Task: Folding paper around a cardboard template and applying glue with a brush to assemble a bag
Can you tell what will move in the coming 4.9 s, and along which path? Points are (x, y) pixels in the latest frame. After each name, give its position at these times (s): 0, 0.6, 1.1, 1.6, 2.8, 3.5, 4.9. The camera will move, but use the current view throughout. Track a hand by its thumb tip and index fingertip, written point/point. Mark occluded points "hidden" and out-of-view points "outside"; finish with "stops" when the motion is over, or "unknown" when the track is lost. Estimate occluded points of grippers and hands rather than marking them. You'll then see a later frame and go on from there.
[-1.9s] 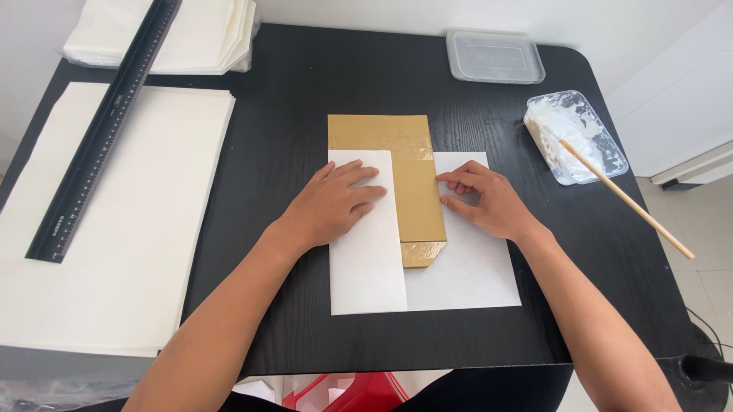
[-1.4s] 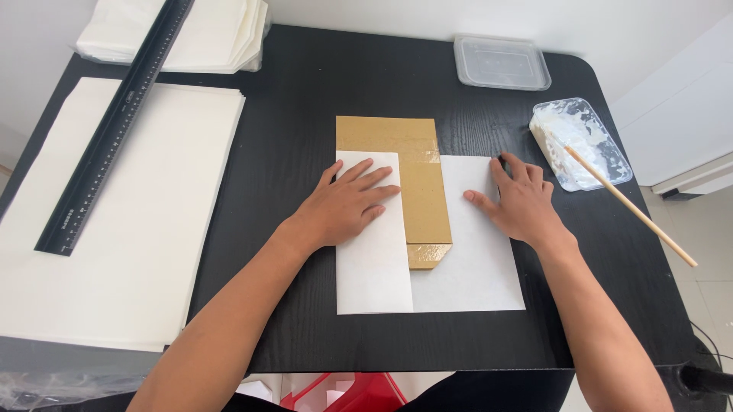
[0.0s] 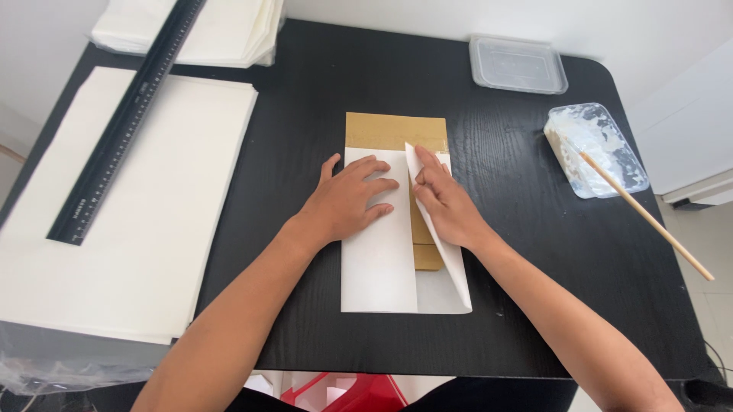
left hand: (392, 207)/(396, 188) (390, 207)/(393, 185) (393, 208)/(393, 182) (397, 207)/(399, 178) (395, 206)/(408, 184) (391, 194)/(397, 174) (334, 295)/(356, 272)
right hand: (419, 187)/(420, 195) (408, 201)/(404, 188) (431, 190)/(428, 159) (415, 187)/(425, 152) (406, 199)/(419, 166) (407, 200)/(414, 166) (399, 206)/(390, 178)

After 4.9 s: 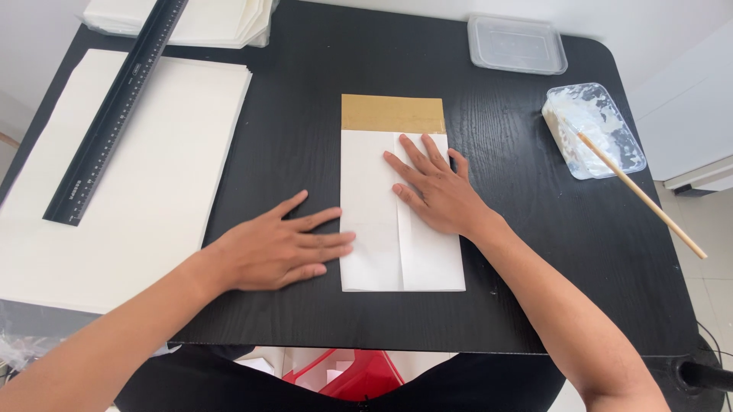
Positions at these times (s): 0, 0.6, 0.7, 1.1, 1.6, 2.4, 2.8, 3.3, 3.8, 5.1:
white paper sheet: (400, 212) (399, 211) (403, 209) (416, 216) (431, 211) (432, 212) (434, 213) (433, 212) (432, 212) (406, 223)
brown cardboard template: (393, 114) (393, 114) (393, 114) (364, 131) (363, 134) (364, 133) (364, 133) (364, 133) (364, 133) (370, 124)
left hand: (328, 272)/(350, 251) (337, 206)/(354, 190) (344, 209)/(361, 190) (375, 244)/(396, 220) (393, 251)/(411, 219) (393, 231)/(415, 217) (388, 215)/(408, 200) (392, 204)/(418, 187) (387, 206)/(417, 189) (369, 199)/(390, 170)
right hand: (393, 186)/(384, 158) (403, 177)/(404, 142) (421, 174)/(434, 137) (422, 176)/(424, 138) (425, 208)/(427, 174) (431, 191)/(432, 194) (413, 215)/(415, 191) (412, 240)/(404, 205) (424, 209)/(464, 182) (425, 176)/(427, 150)

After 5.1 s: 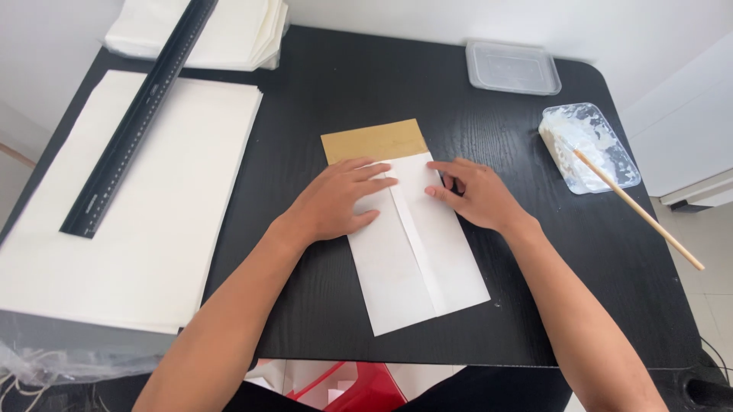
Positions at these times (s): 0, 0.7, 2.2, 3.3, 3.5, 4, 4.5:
left hand: (374, 213)/(394, 185) (368, 210)/(376, 190) (379, 216)/(382, 195) (403, 262)/(405, 247) (404, 269)/(408, 257) (384, 257)/(393, 244) (396, 264)/(392, 226)
right hand: (428, 191)/(429, 166) (413, 199)/(413, 167) (412, 197)/(404, 167) (416, 198)/(412, 162) (415, 197)/(412, 161) (414, 198)/(410, 167) (413, 198)/(410, 167)

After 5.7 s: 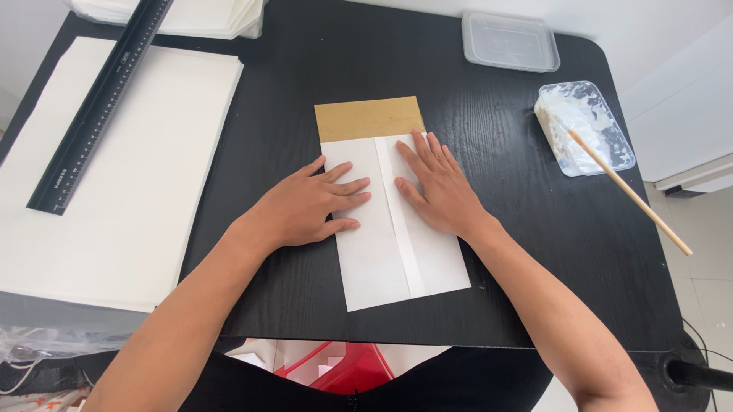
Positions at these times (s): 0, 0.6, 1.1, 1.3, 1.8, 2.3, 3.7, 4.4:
white paper sheet: (393, 217) (394, 217) (395, 218) (396, 216) (392, 217) (395, 217) (421, 213) (421, 214)
brown cardboard template: (369, 119) (369, 119) (369, 119) (369, 119) (369, 119) (369, 119) (337, 147) (336, 148)
left hand: (366, 227)/(369, 199) (369, 226)/(376, 198) (366, 217)/(377, 197) (344, 193)/(357, 169) (333, 319)/(356, 274) (333, 239)/(351, 214) (395, 265)/(404, 194) (394, 263)/(401, 197)
right hand: (395, 179)/(398, 147) (388, 184)/(384, 153) (387, 188)/(377, 161) (388, 188)/(376, 161) (387, 188)/(377, 161) (397, 179)/(396, 140) (402, 232)/(398, 208) (450, 235)/(488, 213)

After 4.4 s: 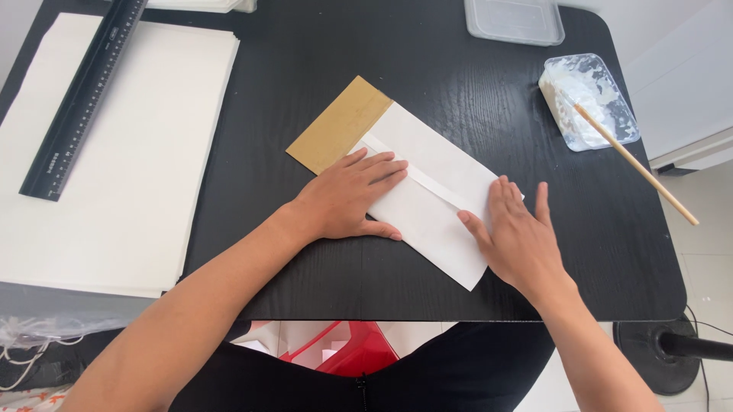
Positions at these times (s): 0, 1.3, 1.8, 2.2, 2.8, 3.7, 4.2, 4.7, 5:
white paper sheet: (427, 191) (452, 175) (436, 178) (433, 176) (431, 178) (429, 179) stops
brown cardboard template: (339, 125) (368, 147) (354, 150) (350, 149) (347, 156) stops
wooden glue brush: (629, 158) (629, 158) (668, 65) (659, 66) (665, 65) (666, 59) (608, 58) (495, 77) (485, 82)
left hand: (403, 241)/(406, 174) (429, 155)/(423, 140) (422, 159)/(406, 139) (419, 150)/(401, 133) (417, 149)/(399, 133) (414, 149)/(398, 130) (417, 150)/(399, 130) (415, 153)/(400, 131) (417, 152)/(406, 120)
right hand: (458, 211)/(494, 189) (599, 180)/(636, 178) (661, 57)/(656, 66) (678, 60)/(672, 66) (666, 67)/(660, 69) (676, 60)/(673, 64) (627, 58)/(621, 70) (500, 79)/(495, 79) (481, 80)/(476, 81)

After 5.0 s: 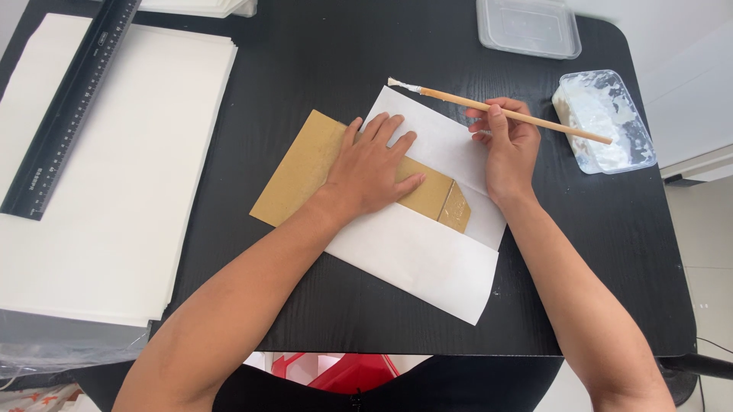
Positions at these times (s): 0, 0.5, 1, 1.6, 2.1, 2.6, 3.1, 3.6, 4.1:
wooden glue brush: (498, 111) (498, 113) (504, 115) (518, 117) (533, 119) (541, 121) (549, 121) (564, 123) (572, 124)
right hand: (493, 104)/(487, 103) (487, 105)/(481, 106) (491, 104)/(485, 106) (505, 108)/(498, 108) (515, 112)/(510, 111) (519, 116)/(515, 112) (527, 112)/(522, 110) (542, 119)/(534, 119) (547, 122)/(542, 120)

